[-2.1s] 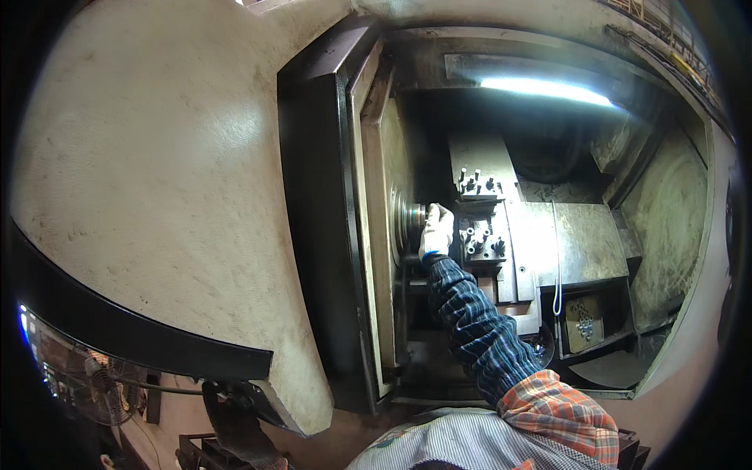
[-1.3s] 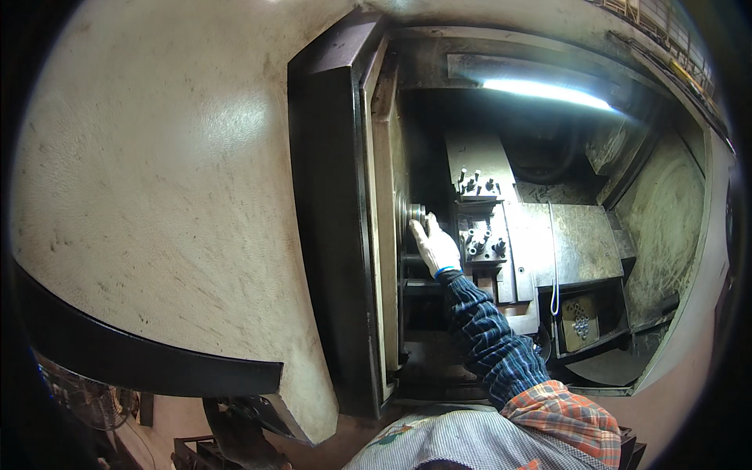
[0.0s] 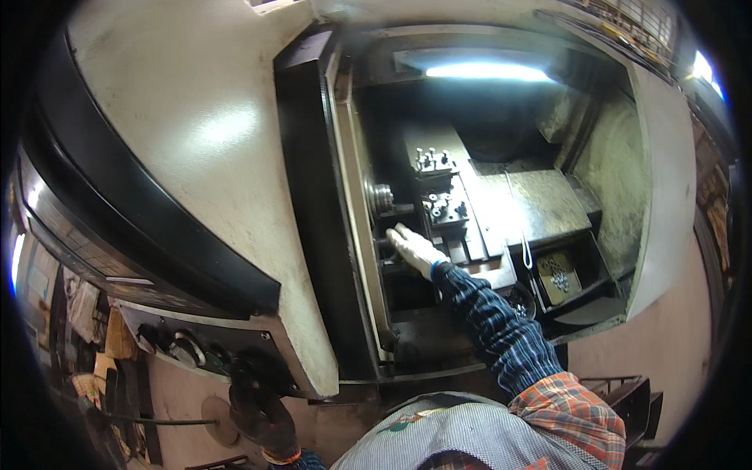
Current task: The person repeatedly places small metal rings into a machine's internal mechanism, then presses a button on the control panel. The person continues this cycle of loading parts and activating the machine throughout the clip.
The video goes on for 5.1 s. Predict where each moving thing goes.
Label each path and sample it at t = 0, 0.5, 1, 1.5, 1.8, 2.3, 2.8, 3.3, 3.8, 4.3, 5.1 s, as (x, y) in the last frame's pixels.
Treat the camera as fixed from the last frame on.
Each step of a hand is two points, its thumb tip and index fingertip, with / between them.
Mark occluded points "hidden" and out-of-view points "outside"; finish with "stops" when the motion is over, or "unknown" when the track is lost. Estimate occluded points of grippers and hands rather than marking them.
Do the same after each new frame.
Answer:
handful of small metal rings: hidden hidden (454, 402) (563, 447) outside hidden hidden hidden hidden hidden hidden
left hand: (251, 385)/(236, 364) (236, 375)/(223, 353) (452, 380)/(480, 378) (583, 420)/(589, 432) (611, 457)/(607, 468) unknown
right hand: (391, 236)/(402, 227) (476, 347)/(473, 350) (519, 379)/(530, 358) (568, 459)/(591, 442) outside unknown

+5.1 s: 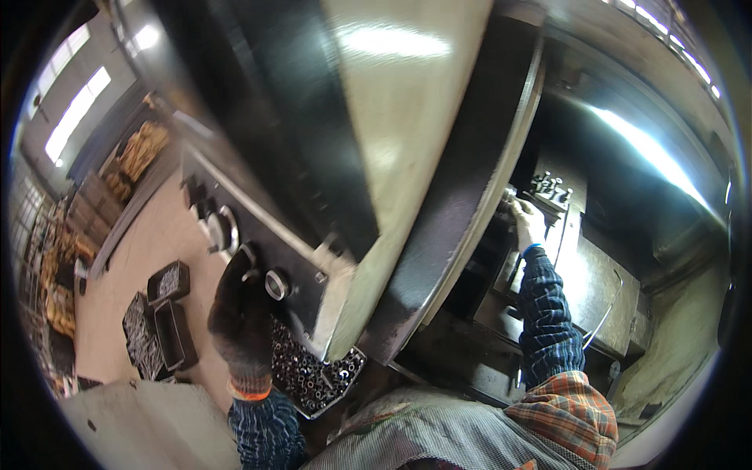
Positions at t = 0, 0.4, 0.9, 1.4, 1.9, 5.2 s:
small metal ring: hidden hidden hidden (290, 442) outside hidden
left hand: (254, 288)/(241, 256) (301, 307)/(283, 272) (320, 325)/(297, 285) outside unknown
right hand: (513, 201)/(511, 200) (524, 201)/(518, 201) (555, 201)/(547, 183) (295, 452)/(279, 426) outside unknown

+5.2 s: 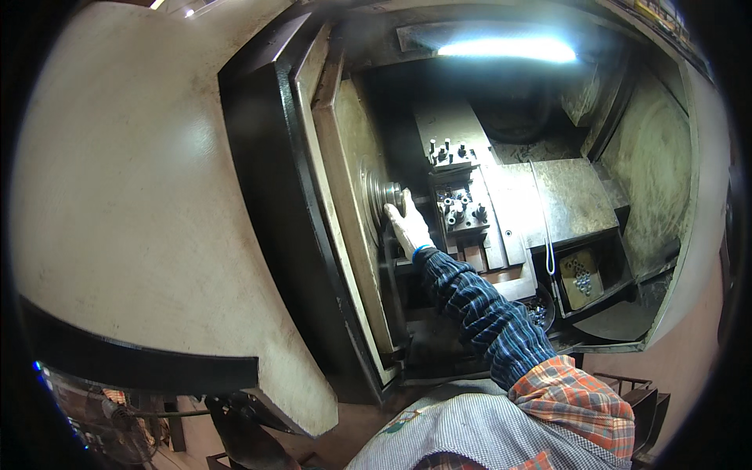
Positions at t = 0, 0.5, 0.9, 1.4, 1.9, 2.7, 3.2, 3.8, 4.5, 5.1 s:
left hand: (232, 412)/(211, 398) (255, 418)/(237, 402) (252, 412)/(240, 395) (337, 433)/(331, 416) (549, 410)/(561, 424) unknown
right hand: (388, 207)/(408, 191) (387, 206)/(409, 187) (396, 269)/(400, 256) (538, 319)/(547, 310) (544, 453)/(565, 434) unknown

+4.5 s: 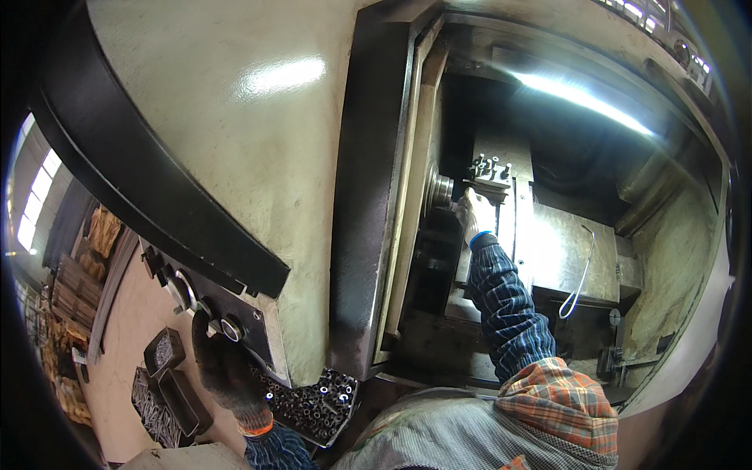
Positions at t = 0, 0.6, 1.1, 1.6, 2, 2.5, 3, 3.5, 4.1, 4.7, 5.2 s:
left hand: (218, 345)/(202, 318) (215, 356)/(201, 323) (217, 355)/(200, 323) (222, 353)/(212, 318) (276, 349)/(243, 316) (260, 433)/(229, 417) unknown

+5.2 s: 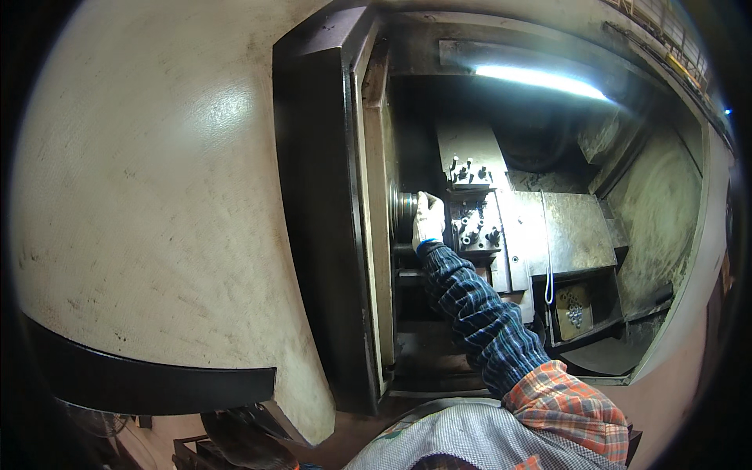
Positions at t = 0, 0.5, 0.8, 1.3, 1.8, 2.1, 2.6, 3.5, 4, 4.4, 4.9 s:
left hand: (229, 420)/(208, 404) (226, 403)/(206, 391) (223, 399)/(205, 387) (222, 402)/(208, 387) (241, 401)/(227, 385) (254, 405)/(242, 385) (240, 396)/(232, 374) (564, 457)/outside unknown
right hand: (421, 194)/(424, 194) (420, 203)/(419, 203) (407, 218)/(417, 203) (405, 205)/(418, 213) (402, 203)/(416, 205) (411, 242)/(419, 234) (501, 352)/(490, 361) outside unknown

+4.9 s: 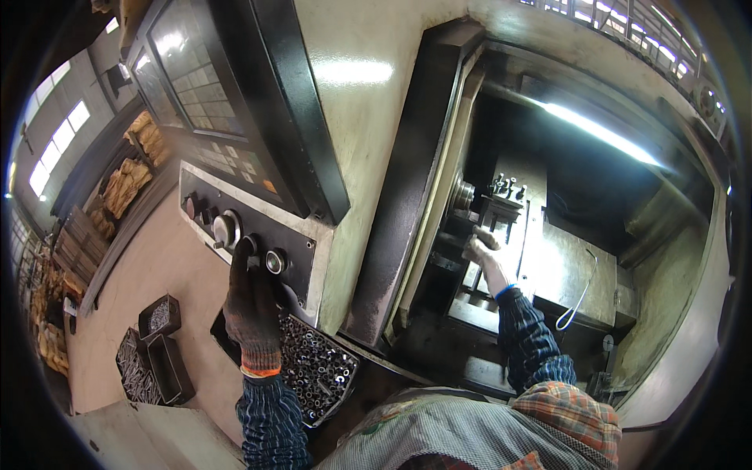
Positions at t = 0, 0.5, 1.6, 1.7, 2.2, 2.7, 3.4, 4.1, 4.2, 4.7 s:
left hand: (254, 275)/(242, 244) (251, 278)/(241, 248) (250, 282)/(241, 254) (251, 281)/(242, 254) (255, 278)/(243, 249) (277, 299)/(270, 263) (284, 295)/(272, 261) (251, 428)/(225, 408) (239, 453)/(215, 438) unknown
right hand: (475, 240)/(474, 230) (488, 195)/(480, 199) (478, 195)/(472, 198) (478, 197)/(473, 199) (475, 201)/(474, 195) (485, 167)/(496, 162) (479, 164)/(483, 153) unknown

